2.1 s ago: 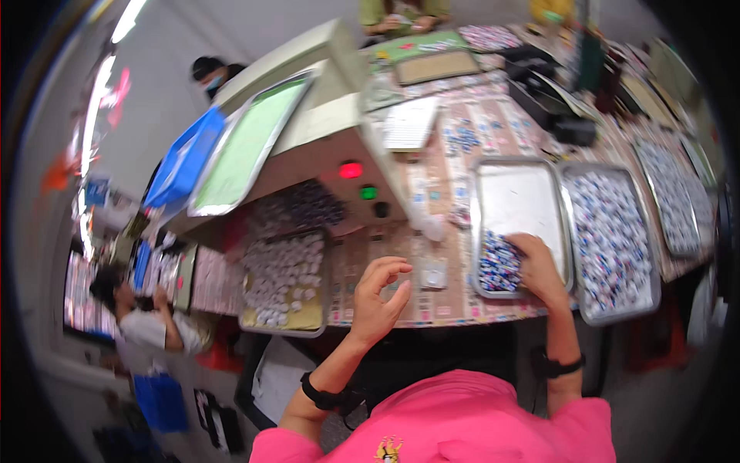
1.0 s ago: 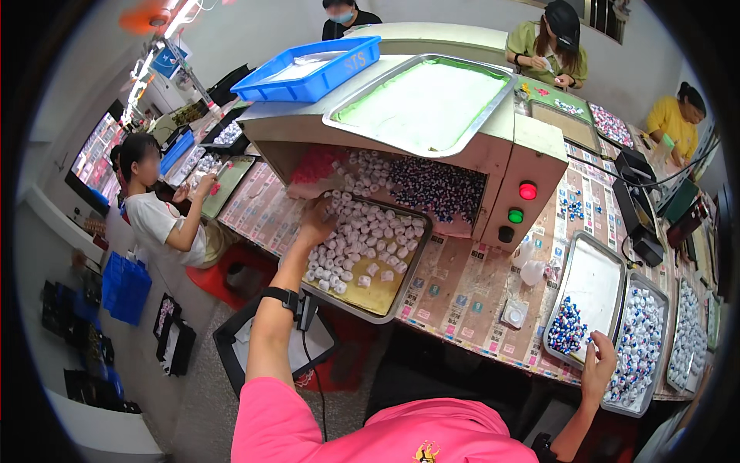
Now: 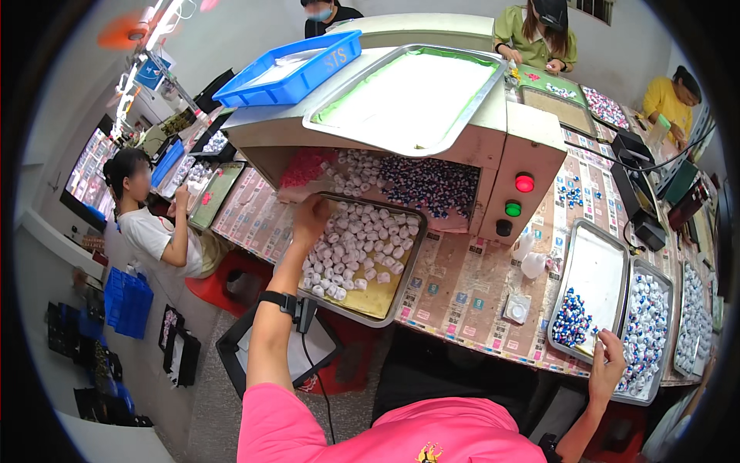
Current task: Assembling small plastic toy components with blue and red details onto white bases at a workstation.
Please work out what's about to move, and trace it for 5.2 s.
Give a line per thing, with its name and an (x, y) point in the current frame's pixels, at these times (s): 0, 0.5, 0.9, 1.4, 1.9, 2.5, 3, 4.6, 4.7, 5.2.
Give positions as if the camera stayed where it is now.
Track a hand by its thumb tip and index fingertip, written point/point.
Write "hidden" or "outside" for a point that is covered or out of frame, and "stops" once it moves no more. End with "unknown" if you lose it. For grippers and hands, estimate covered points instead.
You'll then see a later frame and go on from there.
white plastic toy base: hidden hidden hidden hidden hidden hidden (379, 294) (468, 346) (469, 349) (471, 366)
left hand: (331, 207)/(329, 202) (321, 193)/(318, 189) (333, 316)/(336, 312) (358, 196)/(336, 165) (389, 189)/(369, 156) (349, 170)/(341, 156) (388, 287)/(393, 275) (464, 343)/(475, 330) (464, 347)/(475, 335) (466, 361)/(477, 358)
right hand: (602, 346)/(603, 335) (602, 352)/(603, 342) (606, 346)/(605, 335) (607, 351)/(607, 340) (609, 354)/(610, 346) (607, 357)/(608, 348) (599, 359)/(599, 349) (595, 344)/(596, 334) (595, 342)/(596, 333) (553, 316)/(557, 300)

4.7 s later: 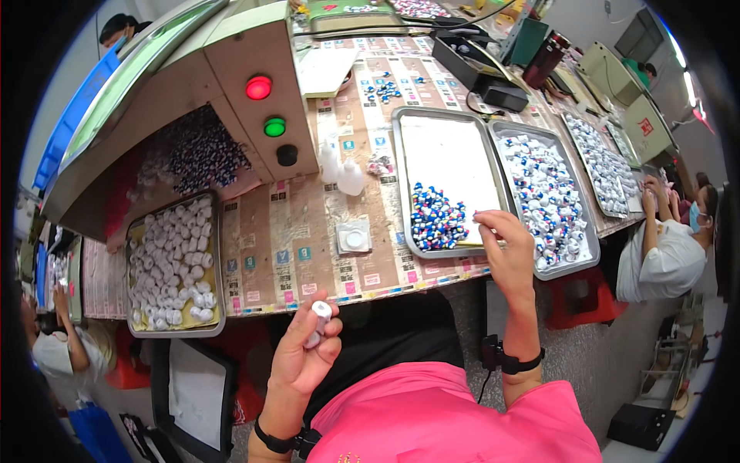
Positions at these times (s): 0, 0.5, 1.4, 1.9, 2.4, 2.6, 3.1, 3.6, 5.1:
translucent glue squeeze bottle: (350, 178) (350, 178) (388, 214) (385, 230) (372, 231) (369, 231) (375, 228) (384, 213) (354, 170)
white plastic toy base: (321, 310) (339, 327) (326, 339) (335, 335) (331, 337) (330, 338) (330, 337) (329, 339) (339, 334)
left hand: (311, 312)/(322, 291) (327, 325)/(342, 314) (319, 337)/(328, 327) (332, 333)/(340, 324) (328, 335)/(336, 325) (325, 336)/(334, 326) (326, 336)/(333, 325) (326, 338)/(333, 327) (327, 329)/(350, 322)
right hand: (487, 229)/(482, 218) (408, 224)/(402, 203) (398, 220)/(388, 189) (412, 231)/(390, 213) (405, 223)/(378, 215) (401, 223)/(377, 214) (404, 222)/(383, 212) (402, 217)/(386, 198) (463, 231)/(455, 218)

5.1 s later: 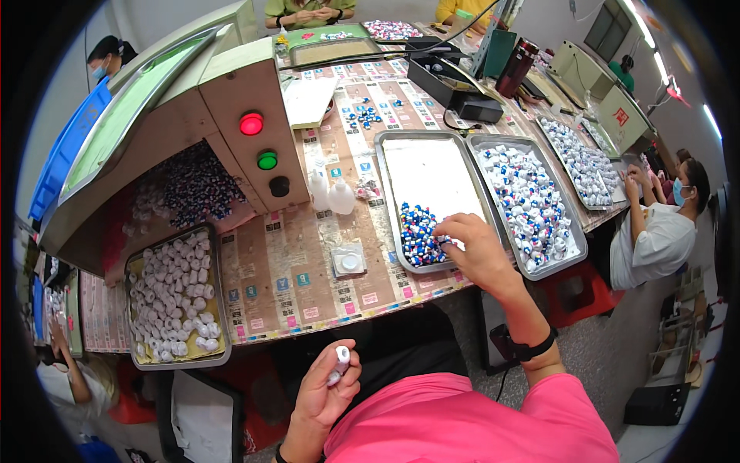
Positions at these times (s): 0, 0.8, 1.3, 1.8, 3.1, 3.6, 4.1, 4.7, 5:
white plastic toy base: (342, 354) (348, 328) (349, 335) (348, 341) (351, 328) (349, 329) (347, 332) (510, 240) hidden
small blue and red toy part: hidden (411, 280) (377, 264) (355, 260) (357, 323) (355, 326) (357, 330) hidden hidden
left hand: (330, 350)/(351, 342) (343, 334)/(352, 312) (337, 337)/(351, 320) (339, 342)/(351, 328) (345, 333)/(350, 313) (345, 337)/(348, 315) (348, 338)/(349, 318) (327, 342)/(337, 324) (327, 345)/(335, 332)
right hand: (449, 245)/(441, 234) (414, 288)/(407, 274) (384, 269)/(376, 258) (364, 261)/(355, 253) (365, 322)/(358, 315) (364, 327)/(358, 318) (367, 332)/(360, 324) (517, 255)/(521, 243) (554, 252)/(560, 241)

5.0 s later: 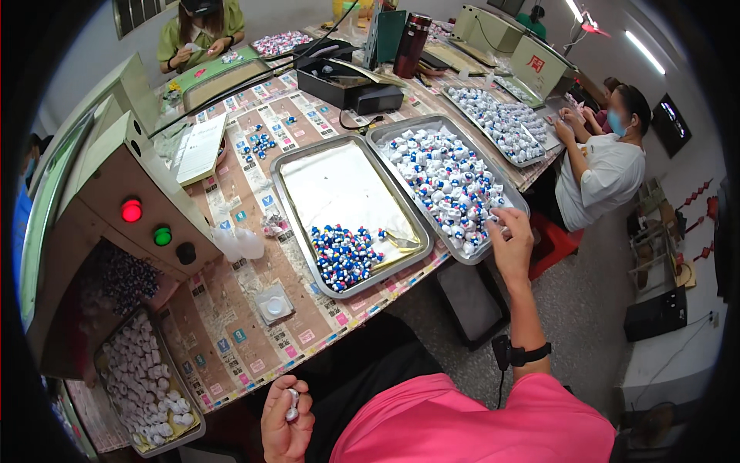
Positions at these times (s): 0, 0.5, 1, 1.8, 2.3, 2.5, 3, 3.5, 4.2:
white plastic toy base: (293, 399) (297, 396) (295, 406) (294, 386) (292, 381) (292, 382) (296, 383) (292, 381) (297, 374)
white plastic toy base: (291, 414) (297, 411) (294, 422) (298, 407) (293, 406) (291, 405) (284, 401) hidden hidden
small blue and red toy part: hidden hidden hidden (368, 260) (320, 318) (312, 310) (295, 298) (283, 301) (299, 367)
left hand: (285, 392)/(289, 377) (292, 389)/(295, 374) (287, 397)/(293, 385) (289, 389)/(292, 365) (284, 386)/(286, 365) (285, 388)/(286, 366) (283, 388)/(290, 372) (282, 386)/(292, 371) (288, 381)/(295, 360)
right hand: (491, 226)/(495, 213) (442, 197)/(443, 163) (448, 178)/(443, 155) (377, 263)/(367, 256) (327, 319)/(317, 310) (319, 317)/(309, 303) (304, 299)/(292, 293) (292, 297)/(282, 294) (308, 368)/(299, 358)

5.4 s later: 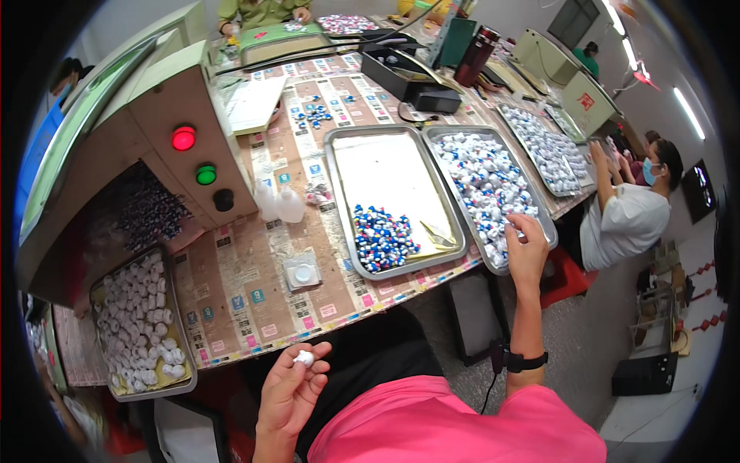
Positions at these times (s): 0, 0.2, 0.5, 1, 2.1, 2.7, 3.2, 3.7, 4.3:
white plastic toy base: (304, 359) (313, 358) (313, 361) (305, 363) (282, 352) (292, 349) (304, 344) (314, 346) hidden
small blue and red toy part: hidden hidden hidden (396, 231) (320, 278) (309, 274) (309, 343) (323, 346) hidden
left hand: (301, 360)/(308, 346) (307, 360)/(316, 344) (305, 363)/(313, 347) (297, 365)/(302, 350) (277, 359)/(274, 337) (285, 356)/(287, 334) (297, 353)/(301, 329) (315, 355)/(310, 330) (183, 370)/(157, 353)
right hand: (510, 228)/(512, 219) (452, 237)/(449, 226) (406, 238)/(404, 229) (403, 236)/(400, 227) (331, 278)/(322, 270) (318, 273)/(314, 269) (323, 344)/(311, 335) (335, 345)/(323, 338) (531, 210)/(533, 201)

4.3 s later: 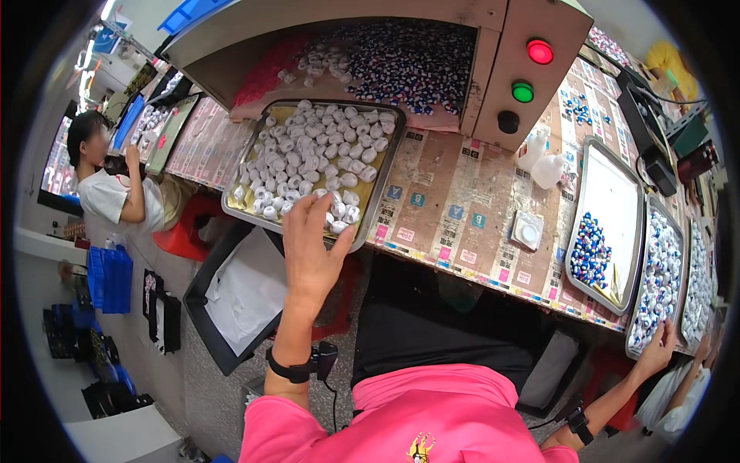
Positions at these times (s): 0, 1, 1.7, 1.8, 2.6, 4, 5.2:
handful of white plastic toy bases: (339, 212) (311, 191) (313, 199) (313, 201) (442, 304) (474, 321) (463, 311)
small blue and red toy part: hidden hidden hidden hidden hidden (566, 280) (526, 256)
left hand: (341, 228)/(330, 195) (306, 169)/(316, 159) (296, 163)/(325, 172) (301, 164)/(328, 173) (452, 267)/(467, 279) (487, 293)/(503, 287) (480, 291)/(489, 274)
right hand: (665, 325)/(670, 319) (622, 293)/(624, 283) (606, 294)/(608, 285) (606, 294)/(608, 285) (599, 301)/(603, 291) (571, 287)/(571, 274) (533, 265)/(534, 252)

